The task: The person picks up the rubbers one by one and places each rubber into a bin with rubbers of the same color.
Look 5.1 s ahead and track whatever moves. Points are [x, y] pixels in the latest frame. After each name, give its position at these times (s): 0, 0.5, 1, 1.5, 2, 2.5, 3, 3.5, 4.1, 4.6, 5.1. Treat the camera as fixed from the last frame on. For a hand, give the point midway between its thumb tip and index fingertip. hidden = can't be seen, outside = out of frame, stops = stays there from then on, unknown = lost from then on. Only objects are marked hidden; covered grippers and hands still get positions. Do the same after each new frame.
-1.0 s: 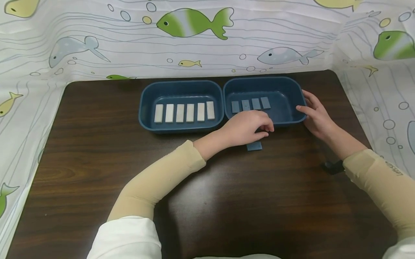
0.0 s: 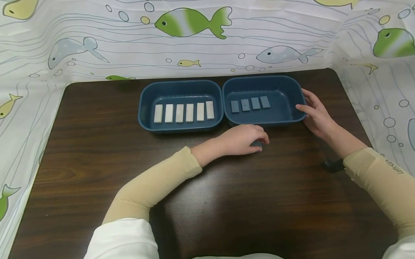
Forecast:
blue rectangular rubber: [256, 145] [256, 145] [256, 145] [255, 147] [251, 151] [247, 151] [253, 145] [265, 131] [272, 116] [274, 97] [276, 97]
left hand: [263, 147] [261, 145] [258, 147] [256, 149] [255, 148] [253, 147] [257, 142] [268, 126] [273, 108] [272, 90] [273, 89]

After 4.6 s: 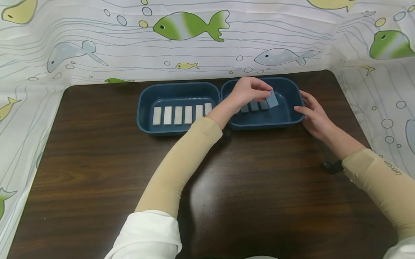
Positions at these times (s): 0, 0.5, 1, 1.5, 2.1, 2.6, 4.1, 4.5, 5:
left hand: [270, 92] [271, 91] [273, 93] [274, 96] [274, 96] [273, 97] [272, 100] [273, 99] [276, 94]

